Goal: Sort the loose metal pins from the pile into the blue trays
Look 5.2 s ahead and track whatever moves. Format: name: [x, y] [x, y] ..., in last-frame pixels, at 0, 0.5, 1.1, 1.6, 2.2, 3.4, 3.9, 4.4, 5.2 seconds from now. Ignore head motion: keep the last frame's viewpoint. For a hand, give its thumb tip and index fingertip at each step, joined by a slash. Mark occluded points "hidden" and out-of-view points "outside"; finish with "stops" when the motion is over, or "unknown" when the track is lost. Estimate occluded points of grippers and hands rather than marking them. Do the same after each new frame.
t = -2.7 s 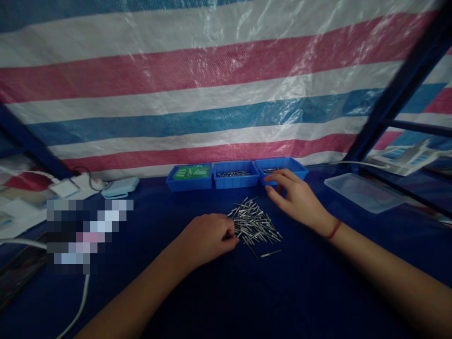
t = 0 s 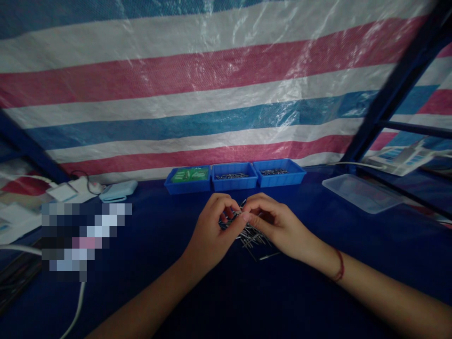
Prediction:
thin metal pin: hidden hidden hidden [238, 233] [243, 212] [245, 212] [245, 205] [249, 212] hidden
left hand: [243, 214]/[240, 217] [236, 218]/[235, 215] [228, 240]/[226, 244] [231, 237]/[230, 243] [241, 214]/[241, 214] [242, 215]/[243, 216] [236, 209]/[241, 207] [241, 215]/[243, 215] [224, 240]/[225, 238]
right hand: [245, 216]/[242, 218] [283, 170]/[284, 167] [262, 197]/[259, 193] [243, 237]/[237, 233] [247, 217]/[246, 227] [247, 220]/[241, 223] [250, 211]/[246, 211] [255, 216]/[255, 217] [282, 174]/[281, 169]

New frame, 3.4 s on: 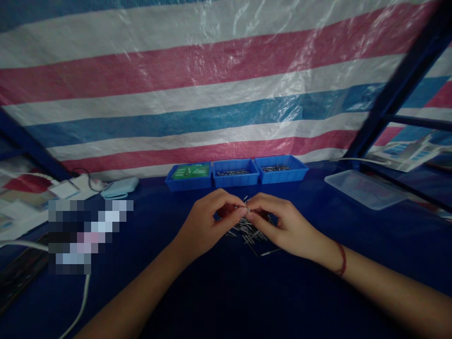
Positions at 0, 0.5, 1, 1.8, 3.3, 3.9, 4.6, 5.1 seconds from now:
left hand: [244, 211]/[244, 212] [238, 206]/[242, 203] [243, 212]/[245, 211] [225, 236]/[227, 234] [246, 211]/[244, 211] [246, 210]/[246, 209] [238, 204]/[239, 206] [242, 209]/[243, 219]
right hand: [249, 216]/[243, 219] [252, 208]/[248, 207] [257, 213]/[257, 213] [284, 171]/[284, 166] [241, 220]/[240, 225] [242, 218]/[237, 220] [249, 206]/[248, 208] [254, 209]/[257, 214]

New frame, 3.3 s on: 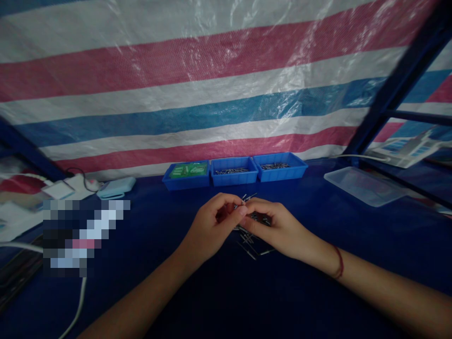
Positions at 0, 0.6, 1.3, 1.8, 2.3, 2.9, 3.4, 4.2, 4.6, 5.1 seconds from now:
thin metal pin: [245, 206] [245, 206] [244, 201] [251, 205] [298, 151] hidden hidden hidden hidden hidden
left hand: [244, 210]/[242, 210] [244, 209]/[244, 209] [236, 203]/[237, 205] [240, 209]/[242, 218] [241, 219]/[245, 222] [246, 250]/[248, 248] [242, 226]/[245, 229] [238, 212]/[240, 213] stops
right hand: [239, 220]/[238, 225] [240, 218]/[235, 220] [247, 206]/[246, 207] [252, 208]/[255, 214] [291, 156]/[289, 156] [278, 174]/[273, 171] [251, 221]/[245, 218] [243, 215]/[240, 223] [245, 217]/[240, 226] [243, 220]/[241, 227]

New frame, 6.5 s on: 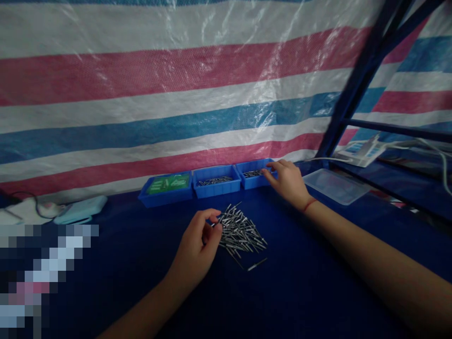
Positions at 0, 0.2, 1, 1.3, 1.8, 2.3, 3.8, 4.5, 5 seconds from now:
left hand: [218, 225]/[219, 216] [208, 225]/[216, 214] [218, 226]/[222, 228] [223, 230]/[225, 225] [218, 226]/[222, 226] [218, 225]/[225, 224] [208, 223]/[213, 216] [213, 225]/[215, 227] [216, 223]/[224, 228]
right hand: [265, 169]/[265, 168] [261, 178]/[260, 175] [232, 231]/[227, 227] [232, 232]/[231, 238] [229, 235]/[226, 244] [230, 233]/[227, 242] [264, 176]/[262, 172] [240, 214]/[235, 214] [225, 234]/[224, 243]

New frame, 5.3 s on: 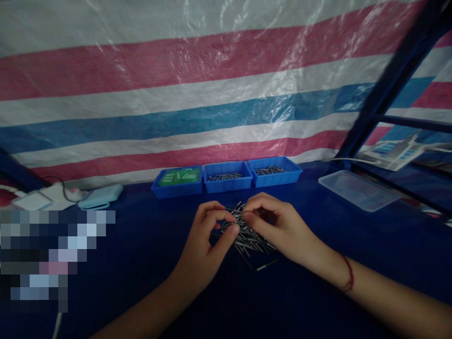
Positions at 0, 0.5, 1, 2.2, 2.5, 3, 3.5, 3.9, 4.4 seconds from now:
left hand: [231, 226]/[234, 221] [234, 227]/[241, 222] [230, 225]/[234, 219] [221, 223]/[227, 221] [225, 228]/[227, 226] [228, 232]/[229, 232] [233, 228]/[233, 229] [232, 224]/[234, 225] [232, 223]/[236, 224]
right hand: [245, 216]/[244, 220] [246, 224]/[242, 223] [244, 223]/[236, 222] [263, 192]/[261, 181] [254, 208]/[249, 195] [252, 213]/[245, 203] [240, 233]/[237, 239] [236, 233]/[233, 238] [238, 233]/[232, 236]

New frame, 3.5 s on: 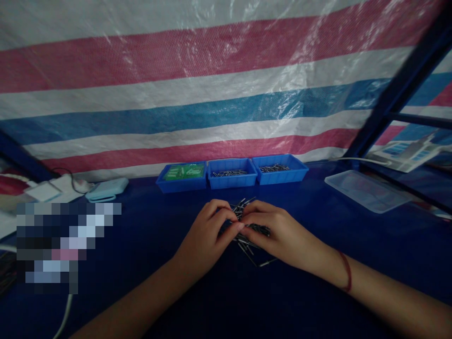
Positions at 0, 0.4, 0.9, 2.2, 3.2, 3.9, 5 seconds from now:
thin metal pin: [239, 221] [239, 217] [240, 217] [279, 161] hidden hidden hidden
left hand: [237, 223]/[237, 225] [236, 220]/[238, 221] [236, 219]/[240, 220] [231, 215]/[235, 211] [227, 227]/[227, 232] [239, 222]/[238, 220] [234, 216]/[235, 216]
right hand: [243, 229]/[240, 234] [241, 228]/[237, 234] [242, 228]/[236, 231] [279, 168]/[277, 166] [245, 232]/[237, 228] [244, 225]/[238, 232] [246, 223]/[241, 226]

